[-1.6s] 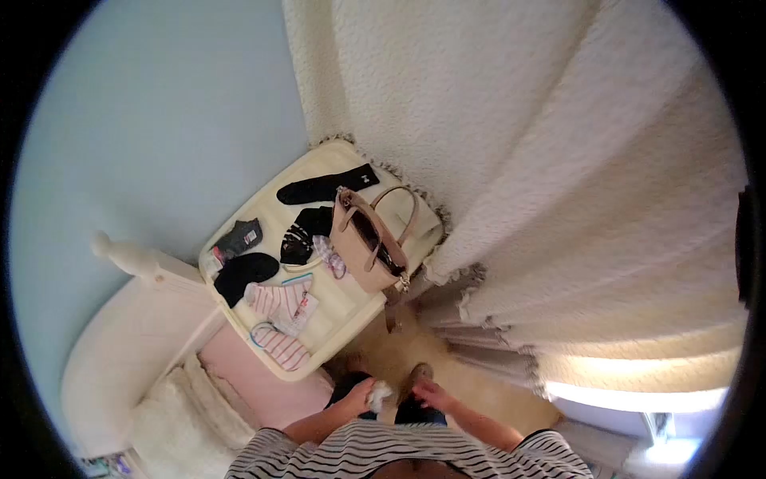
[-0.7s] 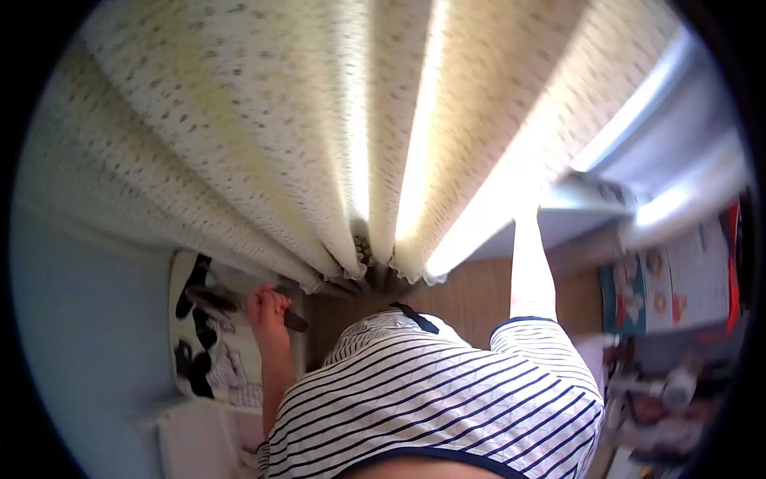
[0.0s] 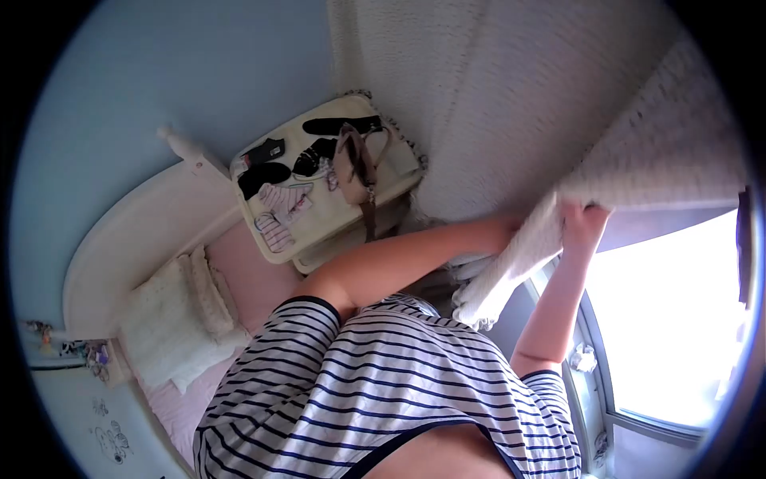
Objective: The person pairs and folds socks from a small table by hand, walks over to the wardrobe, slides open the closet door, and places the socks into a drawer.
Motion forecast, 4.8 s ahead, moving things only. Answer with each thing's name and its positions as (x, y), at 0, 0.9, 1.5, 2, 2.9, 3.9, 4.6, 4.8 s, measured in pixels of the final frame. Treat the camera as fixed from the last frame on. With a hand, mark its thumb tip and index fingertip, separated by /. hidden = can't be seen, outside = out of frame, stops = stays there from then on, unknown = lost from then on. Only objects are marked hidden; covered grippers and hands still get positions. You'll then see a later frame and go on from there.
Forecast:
cream patterned curtain: (539, 156) (419, 62) (409, 65) stops
beige handbag: (356, 168) (356, 168) (356, 168) (345, 165) (255, 393) (308, 422) stops
left hand: (527, 229)/(531, 218) (263, 190)/(270, 189) (289, 193)/(294, 198) (312, 195)/(317, 192) (229, 413)/(233, 399) (260, 416)/(248, 424) (326, 382)/(327, 382) (309, 382)/(299, 387)
right hand: (575, 180)/(603, 173) outside (347, 124)/(364, 90) (338, 152)/(333, 139) (378, 185)/(380, 169) (261, 363)/(249, 363) (281, 344)/(280, 343) (270, 343)/(256, 346)

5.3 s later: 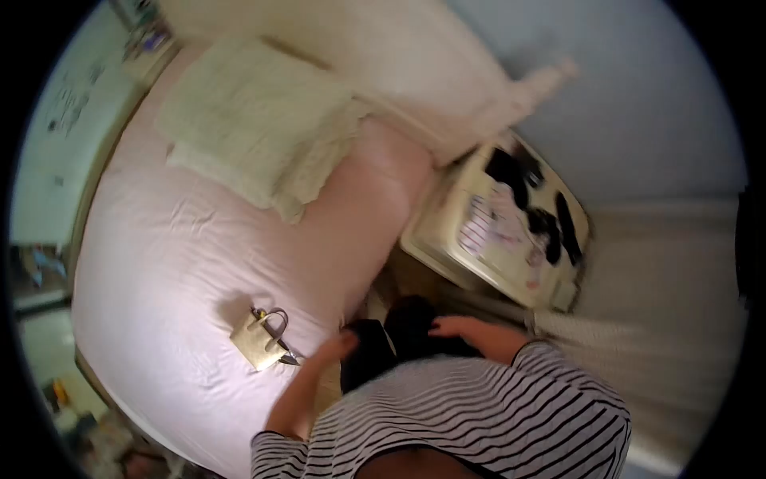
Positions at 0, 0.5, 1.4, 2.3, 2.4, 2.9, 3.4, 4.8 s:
black socks with white stripes: (545, 231) (545, 231) (558, 230) (575, 249) (588, 233) (593, 215) (612, 218) (597, 207)
black sock with white logo: (567, 228) (567, 228) (567, 228) (567, 228) (567, 228) (565, 227) (605, 246) (576, 251)
black sock with white logo: (507, 175) (507, 175) (507, 175) (507, 175) (507, 175) (507, 175) (507, 175) (551, 226)
right hand: (430, 336)/(433, 328) (501, 305)/(501, 299) (576, 244)/(577, 240) (580, 257)/(581, 255) (579, 258)/(579, 259) (582, 251)/(580, 256) (613, 246)/(613, 249) (549, 256)/(546, 248)

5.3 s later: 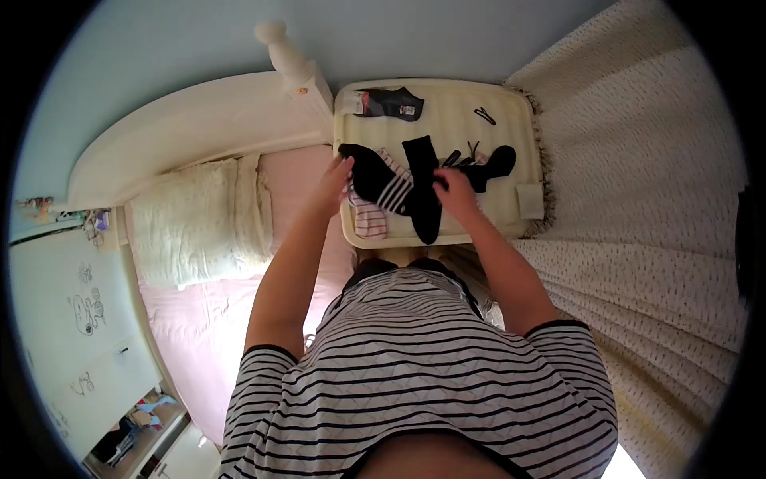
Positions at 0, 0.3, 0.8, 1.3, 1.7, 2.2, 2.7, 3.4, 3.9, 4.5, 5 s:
black sock with white logo: (485, 169) (485, 169) (485, 169) (485, 169) (487, 172) (484, 171) (514, 135) (481, 33) (404, 62) (433, 38) outside
black sock with white logo: (424, 189) (424, 187) (428, 212) (446, 220) (418, 215) (392, 188) (398, 155) (277, 45) (273, 16) (357, 52) outside
left hand: (350, 160)/(354, 159) (371, 211)/(373, 203) (416, 204)/(426, 205) (437, 226)/(443, 224) (409, 218)/(412, 194) (383, 184)/(388, 174) (381, 121)/(408, 115) outside outside outside outside
right hand: (436, 187)/(437, 174) (426, 153)/(436, 140) (437, 220)/(445, 209) (440, 237)/(455, 212) (462, 192)/(467, 171) (474, 188)/(475, 176) (545, 117)/(531, 110) outside outside outside unknown

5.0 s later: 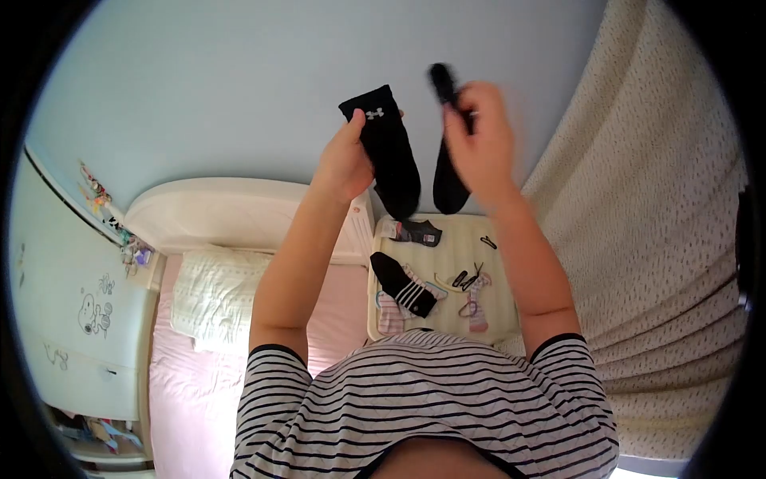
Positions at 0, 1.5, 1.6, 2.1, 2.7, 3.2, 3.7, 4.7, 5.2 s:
cream patterned curtain: (640, 228) (640, 228) (640, 228) (640, 228) (640, 228) (640, 228) (650, 282) (596, 218) (638, 269)
black sock with white logo: (451, 144) (447, 219) (459, 241) (522, 456) outside (535, 450) (575, 347) (559, 307) (542, 354)
black sock with white logo: (385, 150) (437, 218) (449, 240) (514, 449) outside (530, 447) (570, 352) (556, 310) (535, 355)
left hand: (361, 109)/(388, 107) (443, 152)/(461, 130) (453, 169)/(465, 145) (501, 458)/(529, 410) (499, 478)/(516, 454) (535, 456)/(562, 432) (600, 350)/(597, 329) (568, 317)/(569, 301) (541, 350)/(555, 361)
right hand: (448, 116)/(458, 107) (459, 299)/(462, 283) (474, 321)/(476, 307) (530, 451)/(526, 430) outside/(546, 467) unknown

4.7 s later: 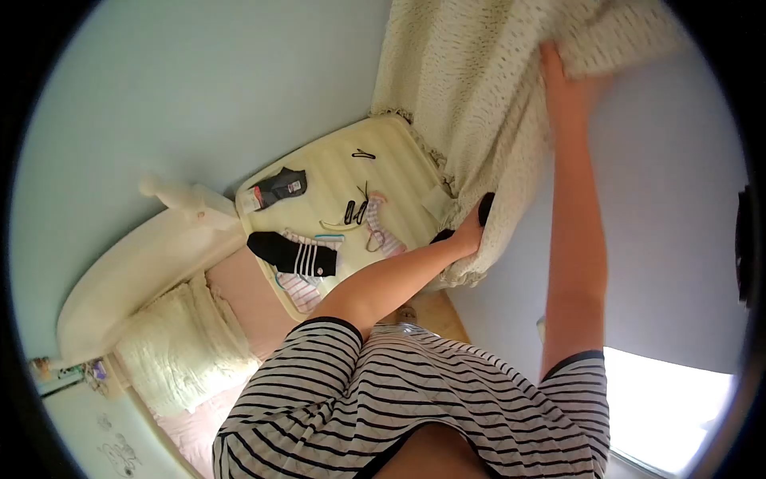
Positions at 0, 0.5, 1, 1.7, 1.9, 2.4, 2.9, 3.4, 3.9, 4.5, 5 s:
cream patterned curtain: (503, 96) (567, 136) (559, 150) stops
black sock with white logo: (482, 211) (485, 317) (525, 428) outside outside outside (386, 472) (367, 470) (373, 471) (361, 456) (342, 455)
black sock with white logo: (480, 214) (482, 321) (521, 431) outside outside outside (383, 474) (364, 472) (371, 472) (360, 458) (341, 457)
left hand: (500, 220)/(493, 196) (482, 307)/(505, 306) (513, 425)/(515, 398) (425, 475)/(418, 451) outside/(400, 456) (363, 475)/(339, 473) (374, 474)/(358, 461) (340, 464)/(324, 437) (352, 462)/(335, 442) (354, 448)/(335, 443) (352, 446)/(330, 430)
right hand: (542, 50)/(582, 44) (505, 274)/(512, 249) (530, 414)/(530, 410) outside/(427, 478) (424, 468)/outside (390, 458)/(354, 440) (391, 435)/(364, 442) (395, 459)/(388, 443) (394, 457)/(387, 447) (378, 434)/(372, 426) (351, 446)/(355, 440)

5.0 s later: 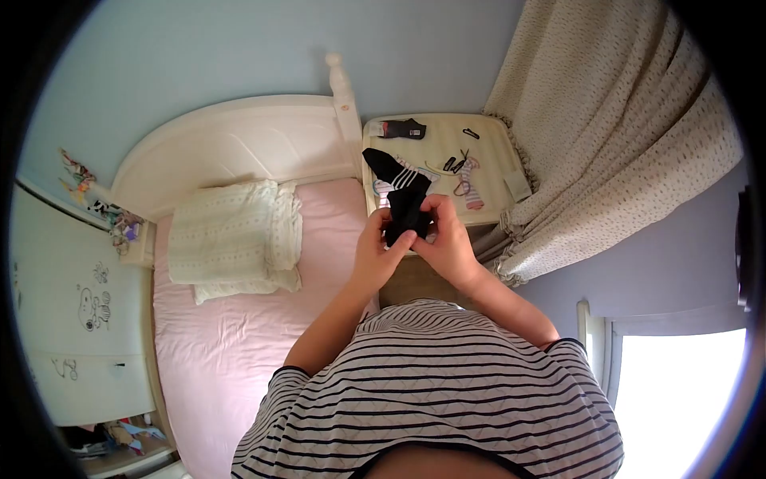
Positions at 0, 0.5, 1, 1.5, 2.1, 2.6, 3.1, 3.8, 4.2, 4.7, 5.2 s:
black socks with white stripes: (395, 171) (395, 171) (395, 171) (395, 171) (395, 171) (395, 171) (398, 154) (493, 161) (492, 169) stops
black sock with white logo: (407, 219) (372, 227) (373, 278) (379, 219) (431, 184) (422, 147) stops
black sock with white logo: (405, 222) (371, 229) (373, 280) (379, 219) (431, 184) (422, 147) stops
pink-striped white sock with blue cuff: (382, 189) (382, 189) (382, 189) (382, 189) (382, 189) (382, 189) (382, 189) (389, 194) (389, 198) (390, 131) (390, 93)
pink-striped white sock with blue cuff: hidden (417, 170) (417, 170) (417, 170) (417, 170) (417, 170) (417, 170) (417, 170) (408, 168) (410, 121) (452, 93)
left hand: (412, 234)/(400, 215) (356, 237)/(364, 216) (365, 269)/(376, 260) (352, 196)/(382, 194) (415, 168)/(409, 174) (407, 203)/(409, 203) (418, 193)/(419, 194) (391, 205)/(385, 201) (383, 202)/(382, 201) (385, 127)/(389, 124) (367, 88)/(377, 94)
right hand: (412, 233)/(427, 207) (384, 226)/(382, 214) (367, 221)/(368, 225) (378, 230)/(377, 194) (437, 170)/(427, 173) (427, 146)/(435, 140) (412, 162)/(411, 156) (478, 180)/(481, 170) (427, 167)/(427, 161) (403, 119)/(404, 108) (444, 67)/(445, 73)

